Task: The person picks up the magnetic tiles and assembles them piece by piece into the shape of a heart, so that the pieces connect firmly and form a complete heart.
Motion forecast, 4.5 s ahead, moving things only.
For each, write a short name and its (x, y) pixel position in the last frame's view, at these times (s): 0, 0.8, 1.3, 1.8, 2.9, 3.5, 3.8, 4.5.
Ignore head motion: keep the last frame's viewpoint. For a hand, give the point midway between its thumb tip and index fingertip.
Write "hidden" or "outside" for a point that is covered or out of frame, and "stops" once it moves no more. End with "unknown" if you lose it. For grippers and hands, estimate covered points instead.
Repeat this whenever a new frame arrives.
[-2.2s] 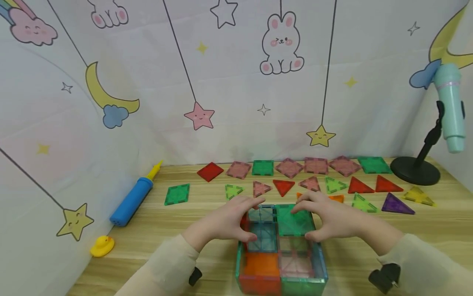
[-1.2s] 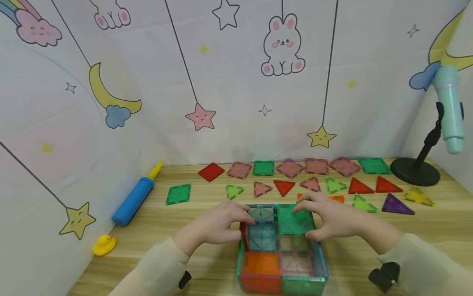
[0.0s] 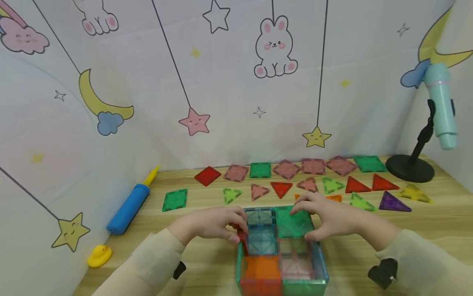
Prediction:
red square tile: (241, 233) (234, 233) (233, 199) (265, 204) (230, 218) (242, 228) (241, 229) hidden
red square tile: (242, 233) (235, 233) (234, 199) (267, 204) (276, 192) (263, 213) (255, 224) (259, 224)
left hand: (240, 236) (228, 233) (223, 200) (252, 187) (222, 211) (237, 222) (236, 216) (188, 204)
right hand: (291, 224) (291, 223) (275, 204) (263, 205) (272, 193) (259, 212) (253, 220) (271, 210)

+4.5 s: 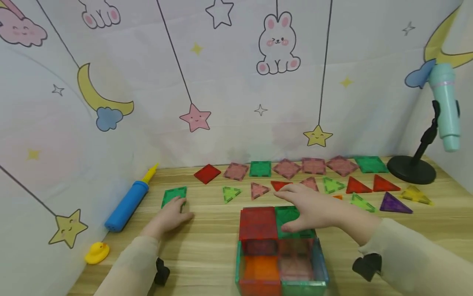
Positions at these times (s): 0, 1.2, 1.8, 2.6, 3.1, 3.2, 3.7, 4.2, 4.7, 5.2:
green square tile: (174, 197) (280, 228) (300, 256) (302, 259) stops
red square tile: (208, 173) (208, 173) (208, 173) (208, 173) (210, 174) (210, 173) (201, 191) (215, 198) (258, 254) (260, 260)
left hand: (188, 202) (266, 230) (289, 257) (267, 232) (207, 179) (206, 179) (197, 197) (208, 204) (246, 257) (250, 257)
right hand: (272, 209) (273, 223) (291, 251) (298, 256) (303, 239) (304, 236) (307, 232) (305, 223) (296, 224) (300, 228)

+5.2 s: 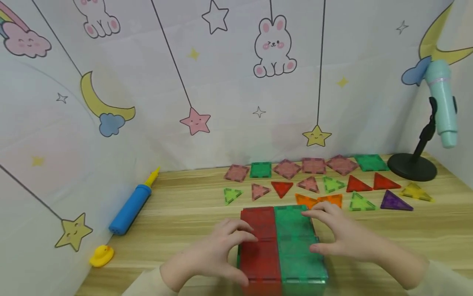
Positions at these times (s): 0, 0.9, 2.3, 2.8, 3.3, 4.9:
magnetic tile box: (281, 251) (230, 247) (203, 235) stops
red square tile: (259, 221) (214, 220) (192, 211) stops
green square tile: (302, 258) (248, 250) (217, 238) stops
red square tile: (259, 259) (210, 253) (182, 241) stops
orange triangle tile: (305, 201) (305, 201) (294, 217) (294, 216) (293, 227) (290, 230)
orange triangle tile: (333, 200) (333, 200) (333, 200) (305, 219) (306, 229) (302, 232)
light green triangle tile: (361, 203) (361, 203) (361, 203) (361, 203) (342, 210) (321, 239)
left hand: (250, 256) (202, 238) (280, 239) (300, 234) (297, 243) (300, 248)
right hand: (299, 227) (254, 225) (299, 211) (301, 216) (325, 214) unknown

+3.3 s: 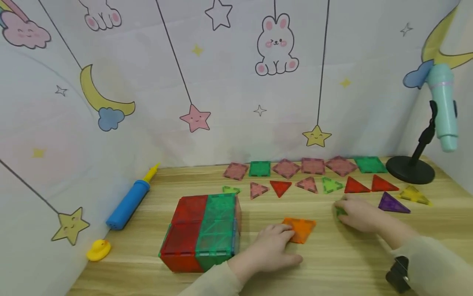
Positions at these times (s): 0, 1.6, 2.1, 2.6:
orange triangle tile: (291, 227) (288, 229) (290, 238) (291, 237)
light green triangle tile: (341, 211) (319, 239) stops
left hand: (294, 242) (297, 247) (290, 234) (289, 228)

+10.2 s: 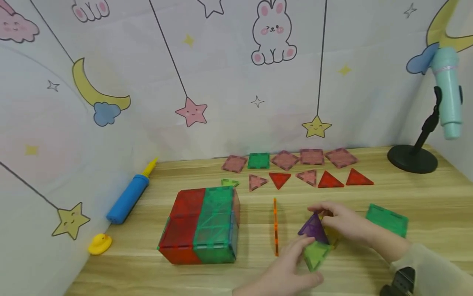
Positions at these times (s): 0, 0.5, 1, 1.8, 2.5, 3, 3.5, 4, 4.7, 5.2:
orange triangle tile: (276, 240) (276, 240) (276, 240) (276, 240) (276, 240) (276, 232) (276, 233) (276, 232) (279, 230) (281, 232)
light green triangle tile: (316, 254) (299, 230) (306, 234) (312, 246) stops
purple triangle tile: (314, 228) (307, 216) stops
yellow triangle tile: (331, 233) hidden hidden (307, 211) (301, 212) stops
green square tile: (387, 221) (387, 221) (387, 221) (387, 221) (387, 221) (385, 223) (331, 184) (287, 185) (293, 199) (291, 201)
left hand: (313, 251) (310, 249) (311, 246) (315, 250) (290, 229) (276, 219) stops
right hand: (307, 212) (307, 207) (302, 203) (297, 203) (304, 194) (374, 223) (331, 183) (285, 180) (291, 191) (292, 193)

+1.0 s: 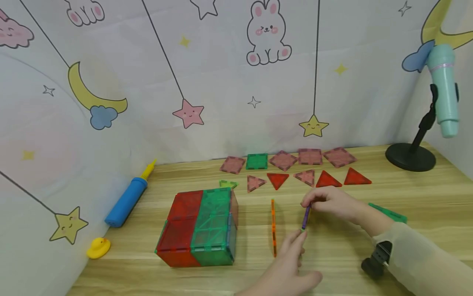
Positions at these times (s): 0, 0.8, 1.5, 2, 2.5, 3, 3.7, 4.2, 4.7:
orange triangle tile: (274, 240) (274, 240) (274, 240) (274, 233) (274, 234) (274, 233) (277, 231) stops
light green triangle tile: (302, 235) (308, 247) stops
green square tile: (389, 214) (389, 214) (389, 214) (383, 222) (328, 184) (284, 185) (290, 199) stops
left hand: (308, 246) (313, 250) (287, 230) (273, 220) stops
right hand: (300, 204) (294, 204) (302, 194) (373, 222) (329, 182) (283, 180) (289, 191) (289, 194) (296, 188)

